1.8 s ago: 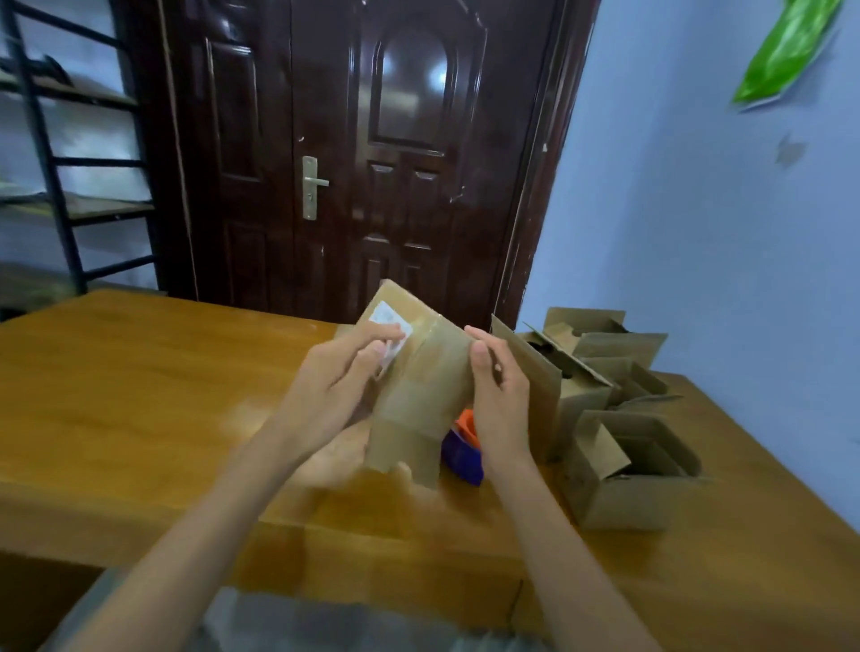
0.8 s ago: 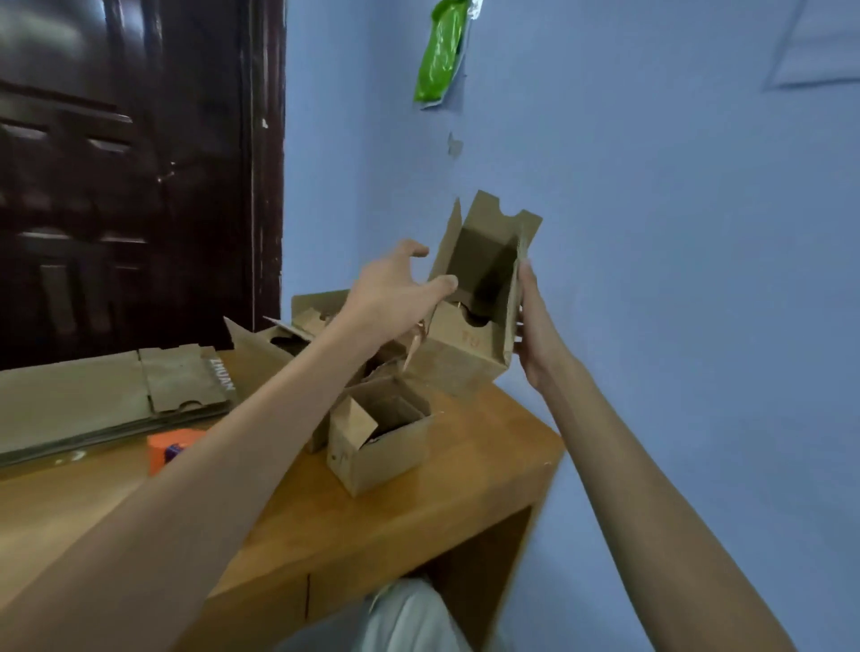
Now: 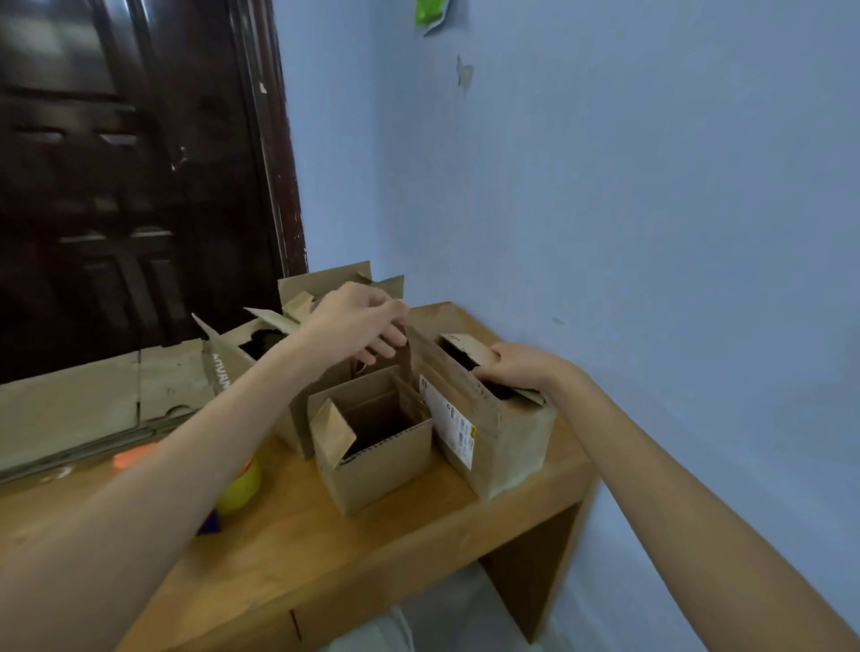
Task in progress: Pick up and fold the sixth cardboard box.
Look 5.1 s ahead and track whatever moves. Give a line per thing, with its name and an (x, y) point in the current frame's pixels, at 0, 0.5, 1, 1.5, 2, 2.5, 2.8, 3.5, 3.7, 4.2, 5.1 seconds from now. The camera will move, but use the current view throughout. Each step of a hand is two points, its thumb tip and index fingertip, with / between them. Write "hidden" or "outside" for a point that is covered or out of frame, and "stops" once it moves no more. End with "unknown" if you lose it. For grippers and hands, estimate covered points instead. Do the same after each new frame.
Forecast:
cardboard box with white label: (481, 417) (313, 343) stops
plain cardboard box with notched flaps: (94, 407) (94, 407) (94, 407) (66, 394) outside outside outside outside outside outside outside
left hand: (406, 303)/(408, 317) (271, 338)/(276, 322) (26, 455)/(16, 418) (0, 455)/(7, 432) outside outside outside outside outside outside outside
right hand: (466, 375)/(484, 371) (396, 309)/(417, 278) (78, 401)/(79, 378) (109, 415)/(110, 409) outside outside outside outside outside outside (21, 470)/outside

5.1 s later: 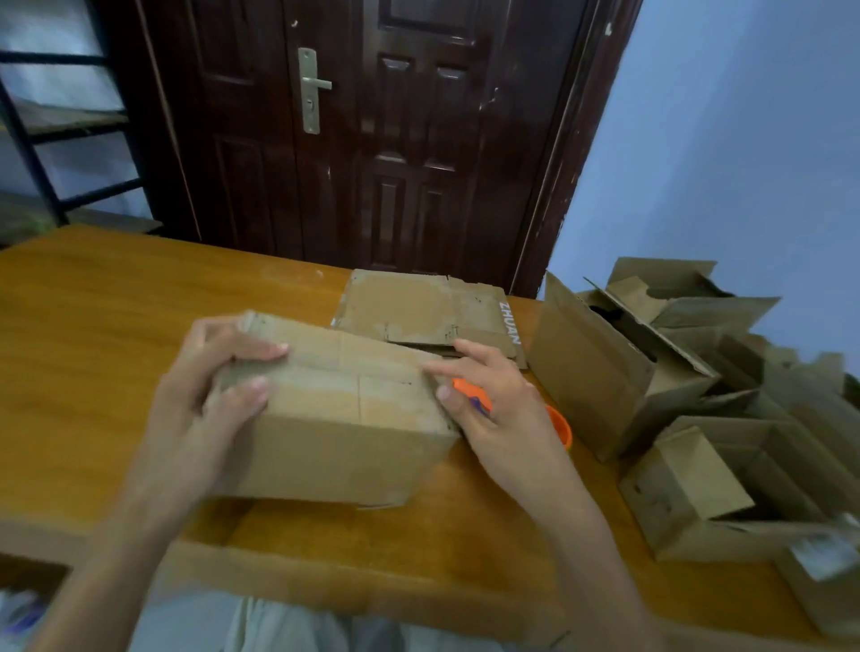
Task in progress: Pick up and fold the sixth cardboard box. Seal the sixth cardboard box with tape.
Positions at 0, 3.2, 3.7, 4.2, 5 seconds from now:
plain cardboard box with notched flaps: (339, 417) (370, 396) (360, 406) (351, 416) (367, 414)
orange and blue tape dispenser: (524, 417) hidden hidden (516, 387) (509, 420)
left hand: (269, 381)/(289, 363) (441, 399)/(450, 353) unknown

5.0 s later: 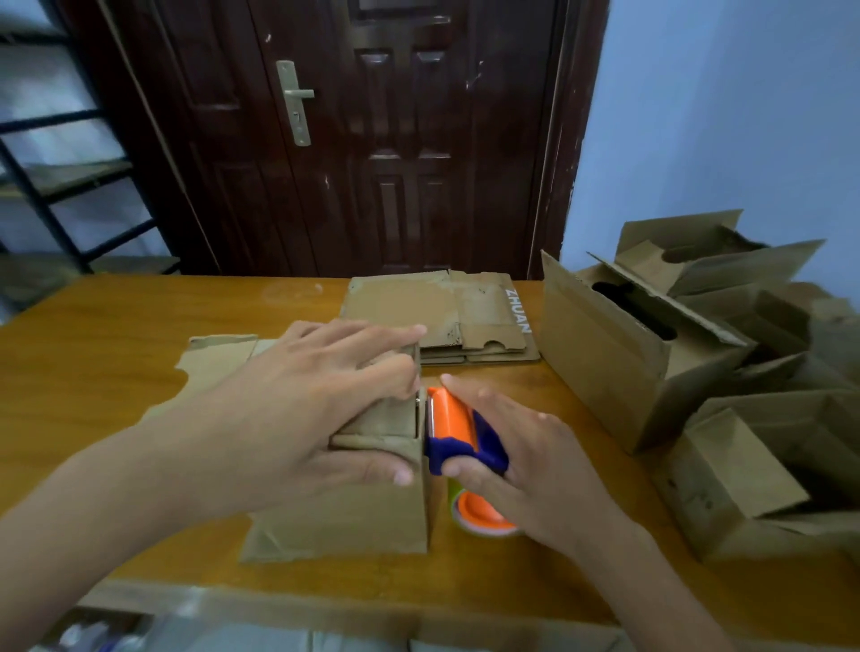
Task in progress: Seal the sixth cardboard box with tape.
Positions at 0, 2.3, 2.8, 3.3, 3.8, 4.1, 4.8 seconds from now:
plain cardboard box with notched flaps: (329, 450) (290, 456) (288, 459) (301, 450) (313, 448) (307, 453) (328, 454)
orange and blue tape dispenser: (470, 450) (491, 369) (472, 434) (488, 440) (468, 443) (491, 453) (529, 417)
left hand: (426, 476)/(414, 400) (168, 443)/(207, 384) (183, 438)/(198, 375) (415, 486)/(422, 377) (410, 491)/(404, 367) (407, 493)/(406, 371) (424, 478)/(396, 407)
right hand: (440, 461)/(442, 380) (455, 394)/(439, 316) (448, 469)/(428, 380) (468, 472)/(447, 375) (436, 467)/(427, 390) (435, 496)/(449, 451) (413, 361)/(417, 330)

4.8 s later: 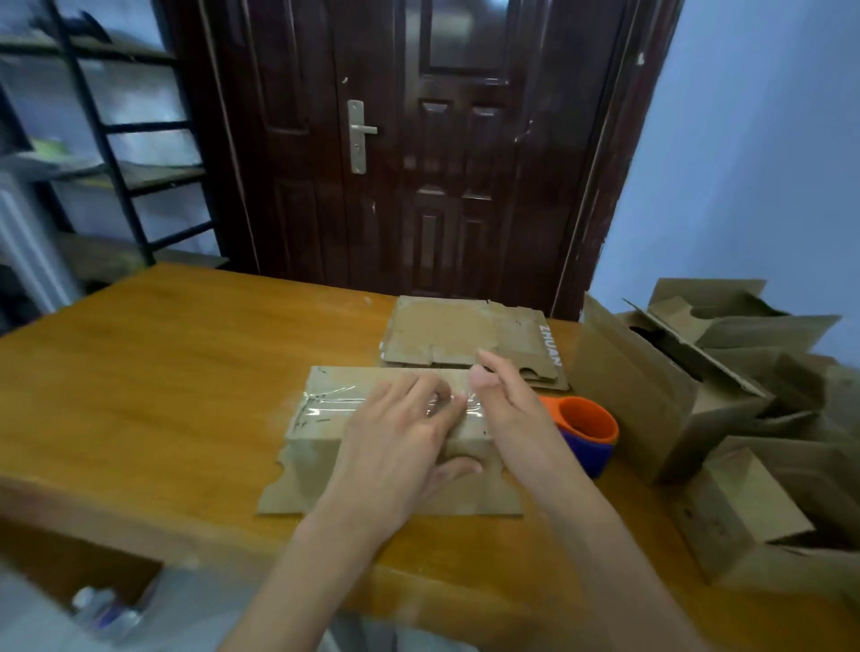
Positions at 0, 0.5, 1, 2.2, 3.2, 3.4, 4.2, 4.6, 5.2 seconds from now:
plain cardboard box with notched flaps: (390, 437) (394, 436) (397, 437) (394, 444) (417, 442) stops
orange and blue tape dispenser: (578, 430) (578, 430) (578, 430) (578, 430) (550, 427) (534, 420) (562, 470) (548, 489) (543, 492)
left hand: (468, 470)/(449, 406) (315, 413)/(332, 394) (300, 417)/(322, 390) (350, 473)/(337, 427) (430, 443)/(429, 438) (441, 457)/(430, 431) (499, 383)/(521, 396) (487, 429)/(511, 438) (462, 426)/(476, 434)
right hand: (475, 367)/(475, 344) (445, 384)/(444, 348) (455, 376)/(449, 342) (479, 398)/(463, 373) (511, 429)/(513, 390) (512, 427)/(532, 386) (577, 485)/(581, 417) (591, 493)/(561, 433) (567, 490)/(551, 435)

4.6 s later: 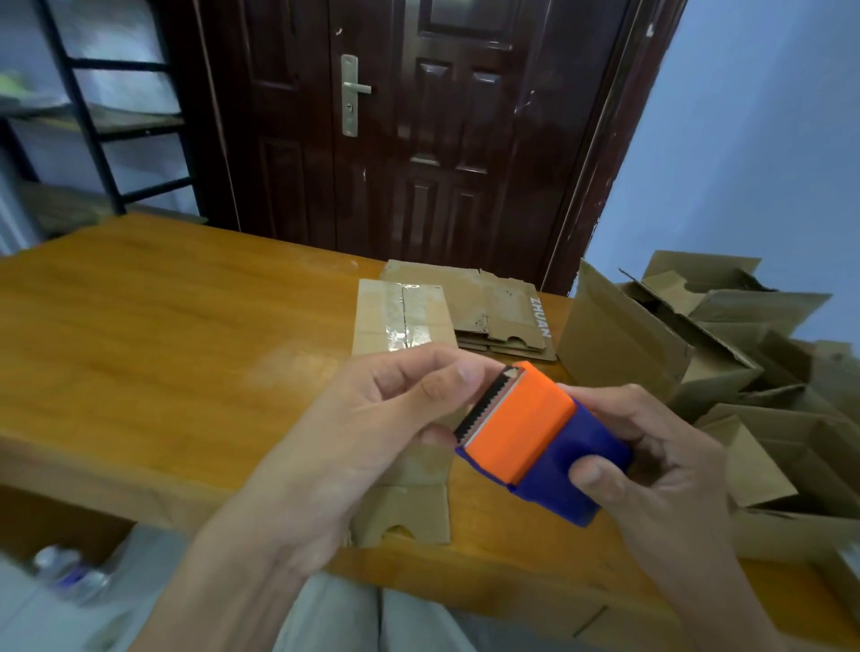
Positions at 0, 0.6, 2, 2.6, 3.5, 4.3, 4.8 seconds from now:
plain cardboard box with notched flaps: (403, 397) (403, 397) (403, 397) (403, 388) (419, 381) stops
orange and blue tape dispenser: (544, 441) (537, 445) (582, 381) (527, 409) (553, 420) (522, 406) (536, 427)
left hand: (486, 369)/(510, 384) (455, 375)/(471, 382) (314, 368)/(323, 379) (340, 389)/(355, 387) (378, 390)/(411, 362) (392, 394)/(411, 357) unknown
right hand: (596, 438)/(562, 383) (568, 438)/(550, 386) (565, 362)/(557, 347) (532, 389)/(517, 385) (558, 400)/(536, 390) (489, 426)/(508, 408) unknown

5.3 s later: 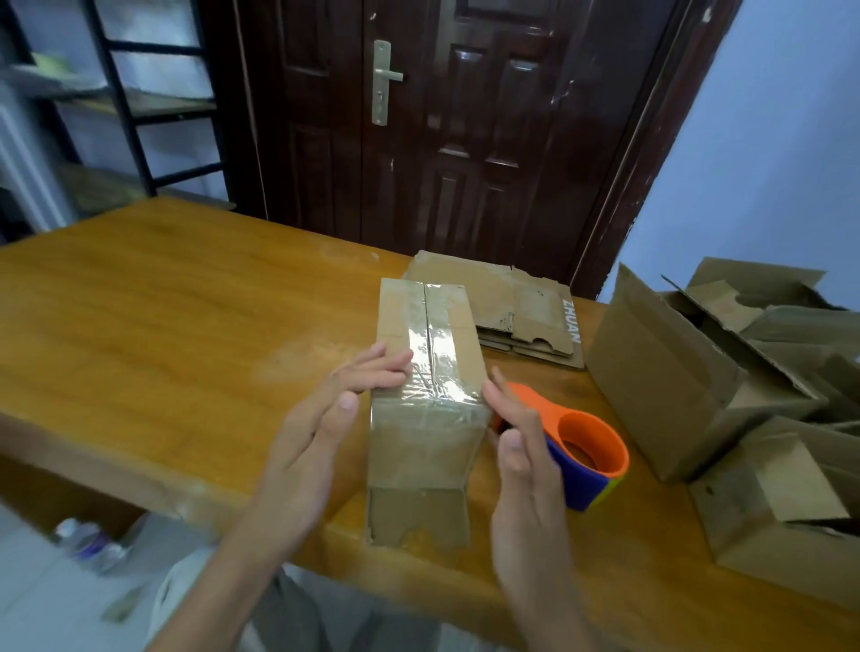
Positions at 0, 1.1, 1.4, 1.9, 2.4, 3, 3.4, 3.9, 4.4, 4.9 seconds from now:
plain cardboard box with notched flaps: (426, 397) (426, 406) (422, 408) (424, 406) (365, 392) (378, 449) (417, 451) (415, 440) (375, 430) (375, 430)
orange and blue tape dispenser: (571, 446) (571, 446) (571, 446) (571, 446) (571, 446) (571, 446) (551, 445) (631, 544) (528, 601) hidden
left hand: (363, 374)/(421, 366) (395, 418)/(389, 376) (424, 400)/(396, 390) (388, 414)/(393, 375) (391, 384)/(408, 348) (344, 443)/(346, 404) (431, 474)/(388, 407) (430, 451)/(419, 393) (448, 481)/(446, 428) (406, 507)/(439, 450)
right hand: (460, 425)/(426, 392) (457, 399)/(472, 386) (446, 405)/(471, 381) (480, 399)/(473, 386) (415, 342)/(438, 312) (490, 353)/(504, 319) (522, 431)/(555, 363) (644, 499)/(587, 404) (569, 542)/(511, 420) unknown

